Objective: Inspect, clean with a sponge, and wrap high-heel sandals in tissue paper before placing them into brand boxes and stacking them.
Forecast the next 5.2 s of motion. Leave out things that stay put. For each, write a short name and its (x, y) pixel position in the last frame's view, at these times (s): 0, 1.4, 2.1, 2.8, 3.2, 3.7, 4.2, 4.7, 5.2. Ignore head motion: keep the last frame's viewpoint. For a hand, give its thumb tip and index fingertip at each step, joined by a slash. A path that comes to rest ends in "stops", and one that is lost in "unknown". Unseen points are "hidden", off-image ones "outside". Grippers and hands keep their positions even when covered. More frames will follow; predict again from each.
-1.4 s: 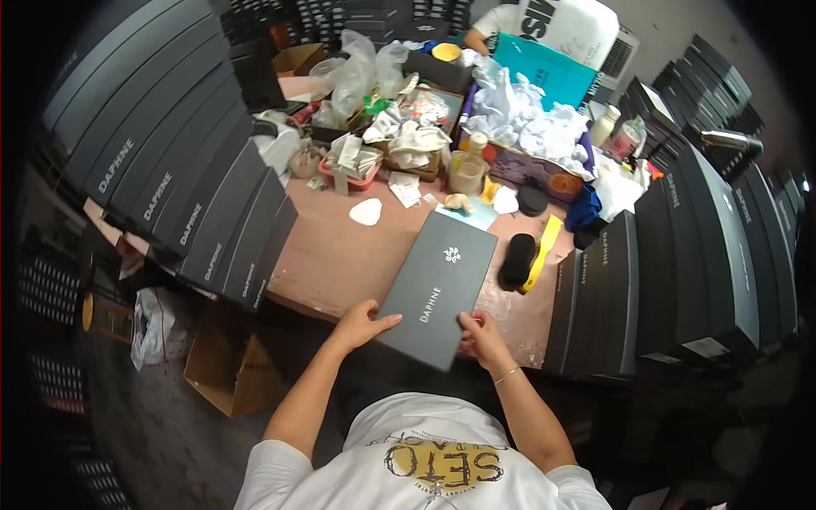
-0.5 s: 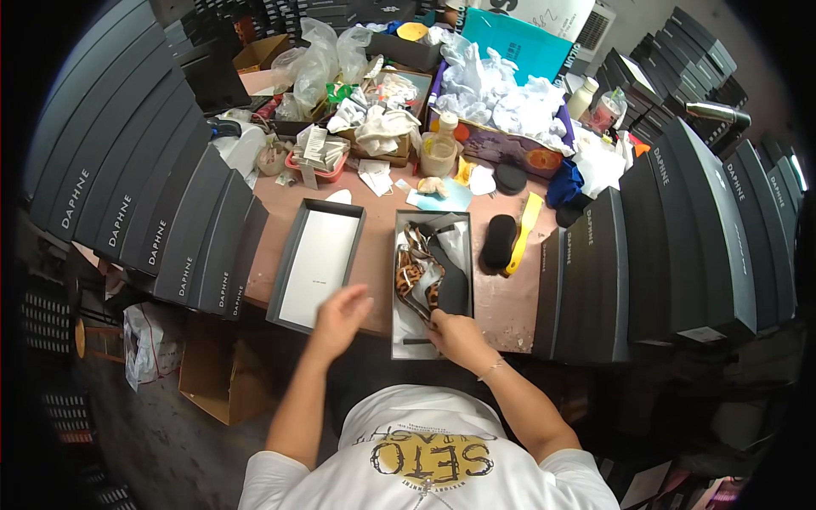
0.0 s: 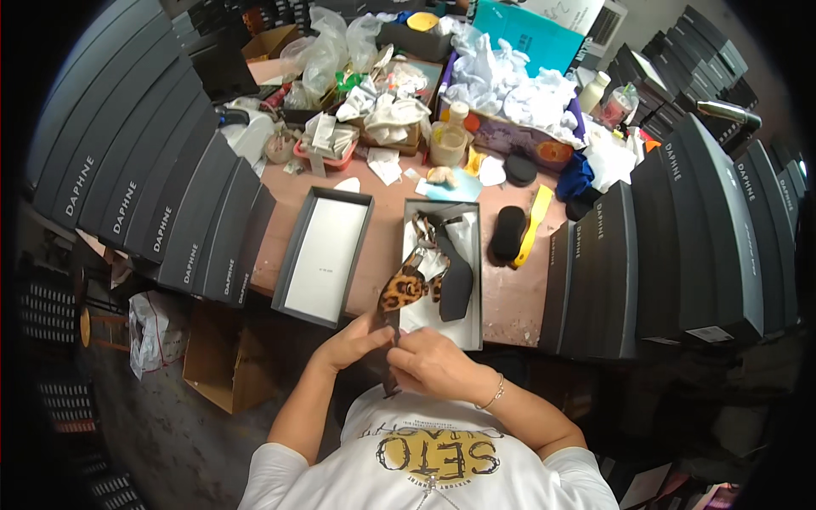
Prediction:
leopard-print high-heel sandal: (399, 311) (310, 250) (310, 250) (311, 250) (365, 283) (390, 325) (401, 313) (387, 313) (371, 339)
leopard-print high-heel sandal: (450, 268) (527, 255) (535, 282) stops
white foam shoe insert: hidden hidden hidden (454, 321) (461, 287) (380, 357) hidden hidden hidden
left hand: (396, 331)/(403, 306) (450, 312)/(454, 268) (420, 293)/(419, 274) (305, 252)/(317, 248) (356, 260)/(386, 254) (379, 295)/(417, 297) (376, 289)/(412, 293) (359, 296)/(396, 293) (351, 308)/(401, 326)
right hand: (398, 371)/(406, 366) (539, 312)/(548, 279) (444, 318)/(442, 303) (447, 333)/(454, 314) (478, 289)/(480, 262) (400, 372)/(393, 348) (399, 384)/(384, 353) (359, 403)/(362, 365) (422, 311)/(408, 316)

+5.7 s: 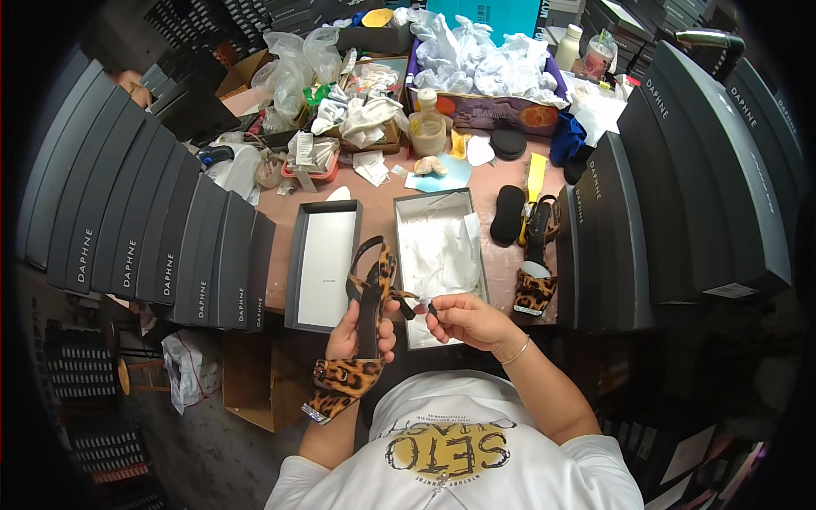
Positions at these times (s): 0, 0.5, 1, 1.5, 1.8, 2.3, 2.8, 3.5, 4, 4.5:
leopard-print high-heel sandal: (361, 331) (381, 295) (392, 297) (378, 291) (357, 283) (356, 259) (386, 293) (377, 317) (371, 334) (307, 253)
black oval sponge: (507, 214) (507, 214) (507, 214) (515, 205) (503, 152) (391, 283) (382, 249) (382, 296) (400, 261) (502, 318)
left hand: (348, 300)/(392, 302) (356, 277)/(380, 272) (365, 284)/(381, 273) (350, 271)/(388, 273) (322, 269)/(360, 265) (320, 239)/(350, 231) (354, 285)/(386, 270) (356, 316)/(394, 331) (337, 319)/(381, 335) (392, 239)/(388, 218)
right hand: (437, 314)/(419, 314) (419, 371)/(407, 306) (453, 300)/(420, 302) (493, 214)/(511, 204) (504, 171)/(510, 151) (421, 263)/(410, 239) (386, 271)/(381, 257) (419, 299)/(384, 290) (418, 283)/(404, 262) (500, 336)/(501, 309)

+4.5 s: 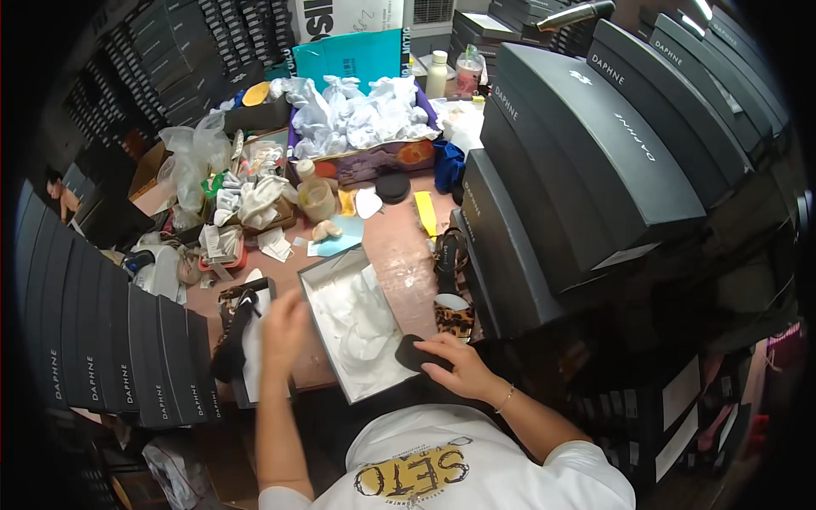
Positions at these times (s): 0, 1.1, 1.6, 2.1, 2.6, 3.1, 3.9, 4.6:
leopard-print high-heel sandal: (451, 283) (278, 329) (304, 349) (311, 379) (313, 400) (313, 393) (319, 342) (346, 359)
black oval sponge: (420, 353) (411, 187) (299, 319) (304, 332) (317, 345) (324, 345) (441, 264) (441, 264)
left hand: (304, 308)/(296, 290) (263, 311)/(299, 299) (279, 325)/(307, 316) (292, 363)/(319, 337) (326, 395)/(342, 381) (320, 381)/(345, 377) (312, 348)/(326, 338) (346, 357)/(349, 341)
right hand: (427, 368)/(419, 345) (411, 186)/(410, 174) (308, 332)/(298, 321) (320, 370)/(301, 358) (348, 348)/(314, 348) (342, 363)/(317, 353) (354, 383)/(330, 343) (362, 380)/(363, 375)

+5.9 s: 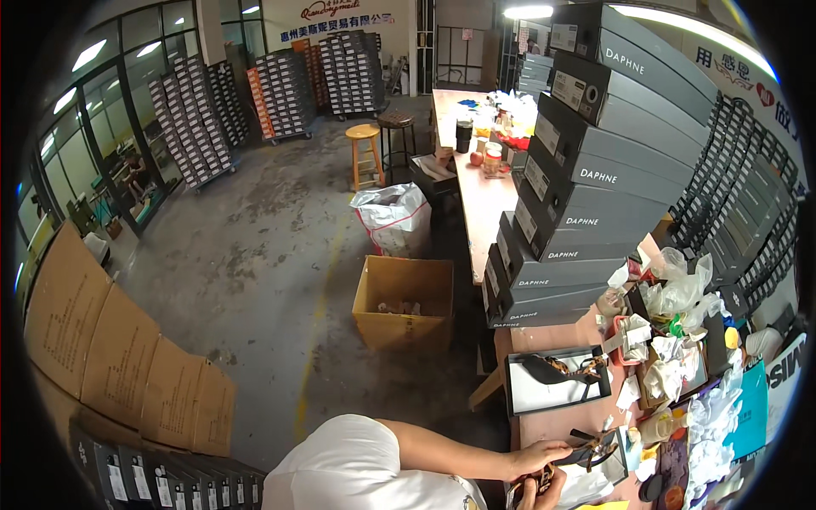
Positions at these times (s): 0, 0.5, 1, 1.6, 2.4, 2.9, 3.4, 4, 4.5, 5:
leopard-print high-heel sandal: (561, 467) (560, 466) (544, 479) outside outside outside outside (570, 451) (573, 458) outside
white tissue shoe bag: (587, 484) (587, 484) (587, 484) (564, 476) (588, 476) (588, 476) (588, 476) (588, 476) (588, 476) (571, 481)
left hand: (570, 446)/(573, 453) (557, 452)/(562, 462) (556, 430)/(554, 452) (592, 472)/(590, 471) (546, 503)/(560, 498) outside outside/(567, 506) (580, 447)/(579, 457) (560, 467)/(571, 457) (599, 464)/(602, 466)
right hand: (530, 473)/(546, 463) (513, 490)/(536, 483) (532, 508)/(566, 479) outside outside outside/(568, 509) outside/(573, 506) outside/(570, 507) (520, 490)/(576, 480) outside

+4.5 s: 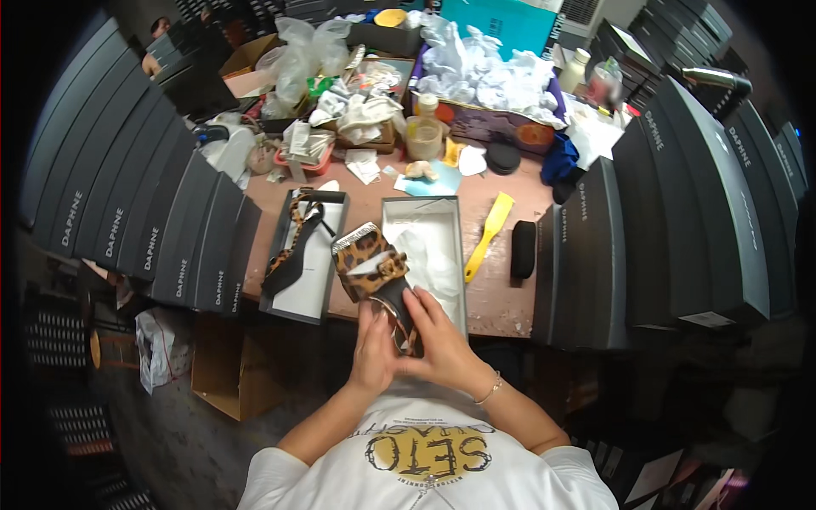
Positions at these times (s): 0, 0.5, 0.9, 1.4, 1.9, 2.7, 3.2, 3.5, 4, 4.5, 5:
leopard-print high-heel sandal: (383, 287) (530, 298) (526, 295) (469, 328) (489, 340) (467, 311) (474, 244) (499, 283) (514, 246) (536, 240) (536, 240)
white tissue shoe bag: (426, 265) (427, 281) (386, 216) (417, 315) (433, 263) (414, 236) (463, 242) (498, 280) (514, 246) (539, 243) (539, 243)
white tissue shoe bag: hidden hidden (408, 327) (408, 327) (408, 327) (408, 327) (408, 327) (408, 327) (421, 283) (359, 260) (345, 308)
left hand: (384, 311)/(386, 284) (423, 238)/(429, 234) (377, 171)/(378, 173) (388, 342)/(386, 329) (419, 246)/(414, 238) (411, 266)/(413, 258) (478, 345)/(496, 336) (512, 399)/(530, 388) (407, 250)/(410, 244) (313, 242)/(320, 239) (289, 271)/(306, 263)
right hand: (400, 360)/(416, 291) (531, 357)/(518, 306) (554, 363)/(507, 312) (493, 353)/(466, 331) (550, 390)/(492, 353) (512, 311)/(469, 331) (457, 278)/(458, 255) (491, 284)/(496, 260) (482, 307)/(485, 287) (394, 259)/(397, 255) (366, 291)/(359, 269)

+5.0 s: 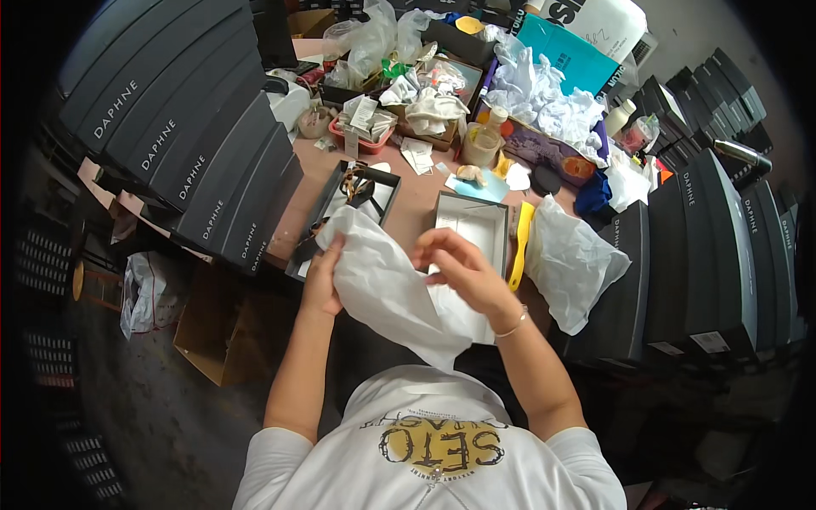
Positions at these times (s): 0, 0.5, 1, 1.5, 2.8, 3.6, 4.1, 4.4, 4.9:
leopard-print high-heel sandal: (339, 207) (339, 207) (339, 207) (327, 202) (410, 286) (489, 274) (434, 274) (423, 291) (448, 267)
white tissue shoe bag: (393, 287) (385, 280) (305, 310) (280, 308) (386, 329) (377, 237) (410, 197) (406, 246) (450, 259)
left hand: (340, 238)/(357, 234) (348, 297)/(295, 241) (258, 347)/(253, 338) (310, 341)/(305, 316) (389, 280)/(398, 265) (391, 217)/(396, 205) (376, 237)/(384, 221) (382, 279)/(392, 260) (472, 348)/(488, 329)
right hand: (430, 272)/(421, 250) (419, 316)/(413, 307) (378, 336)/(374, 318) (352, 216)/(362, 211) (464, 288)/(410, 298) (519, 309)/(481, 304) (436, 297)/(431, 268) (428, 297)/(406, 286) (436, 275)/(430, 257)

